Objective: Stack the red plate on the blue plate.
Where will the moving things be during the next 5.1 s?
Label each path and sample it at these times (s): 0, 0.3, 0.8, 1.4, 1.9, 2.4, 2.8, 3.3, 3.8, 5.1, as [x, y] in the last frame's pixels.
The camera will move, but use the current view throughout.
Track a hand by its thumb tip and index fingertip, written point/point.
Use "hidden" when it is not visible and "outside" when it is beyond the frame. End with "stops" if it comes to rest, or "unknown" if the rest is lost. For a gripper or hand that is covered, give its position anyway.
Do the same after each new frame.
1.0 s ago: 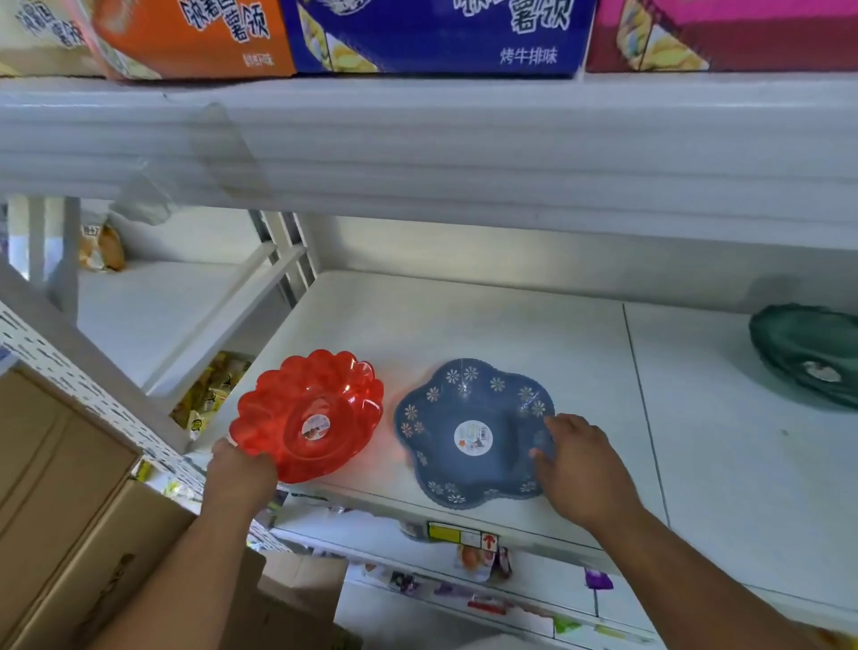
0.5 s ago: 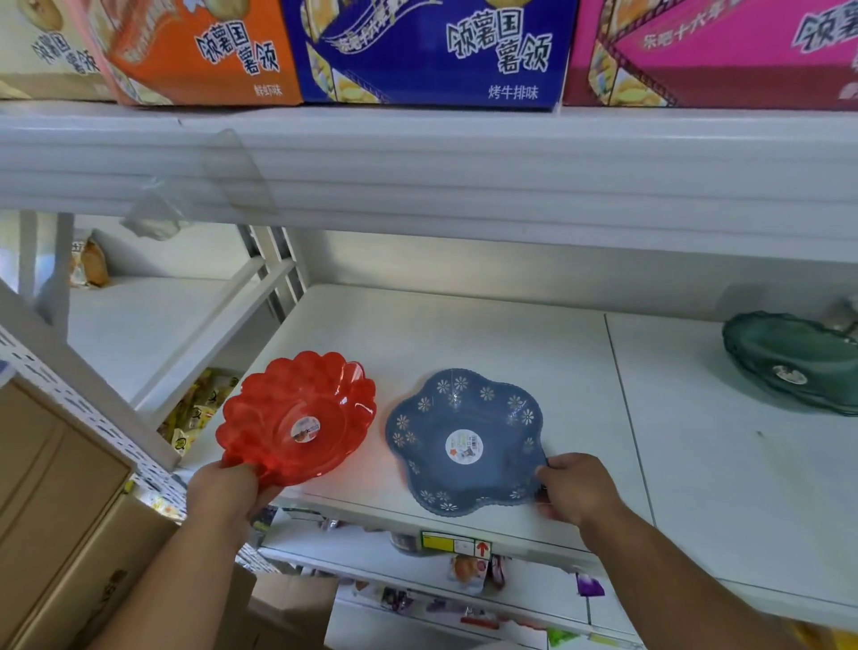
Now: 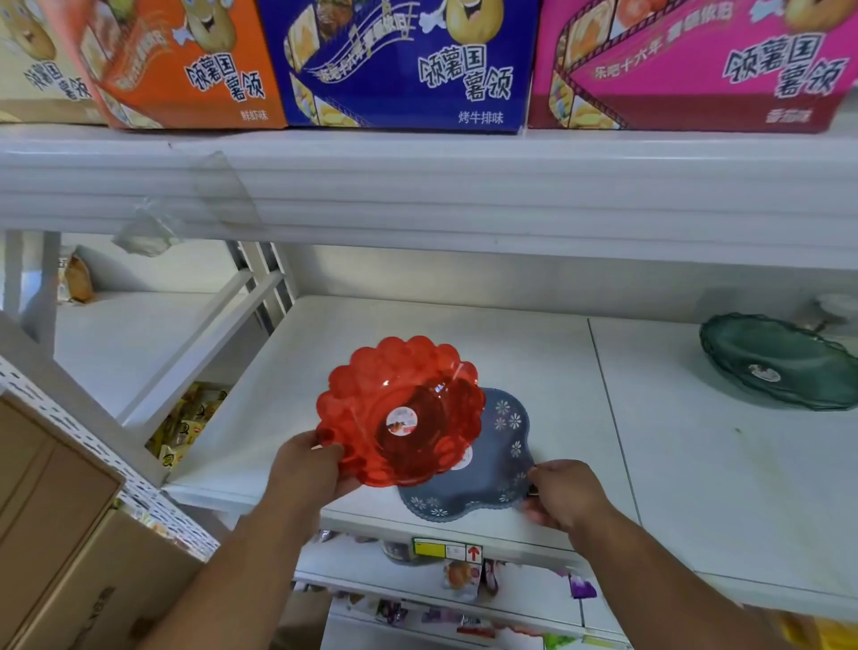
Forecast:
red scalloped plate: [401, 411] [436, 430] [453, 442] [451, 445] [469, 426] [630, 436] [768, 465] outside outside outside
blue flower-patterned plate: [469, 458] [459, 458] [456, 453] [452, 452] [469, 435] [631, 448] [772, 477] outside outside outside
left hand: [341, 449]/[350, 433] [377, 451]/[377, 440] [394, 448]/[398, 454] [387, 467]/[399, 456] [407, 445]/[419, 433] [561, 446]/[571, 434] [683, 467]/[701, 457] [785, 497]/[803, 489] outside outside
right hand: [541, 484]/[525, 489] [540, 481]/[523, 485] [535, 481]/[517, 484] [534, 474]/[512, 459] [556, 469]/[532, 450] [730, 485]/[708, 474] outside outside outside outside

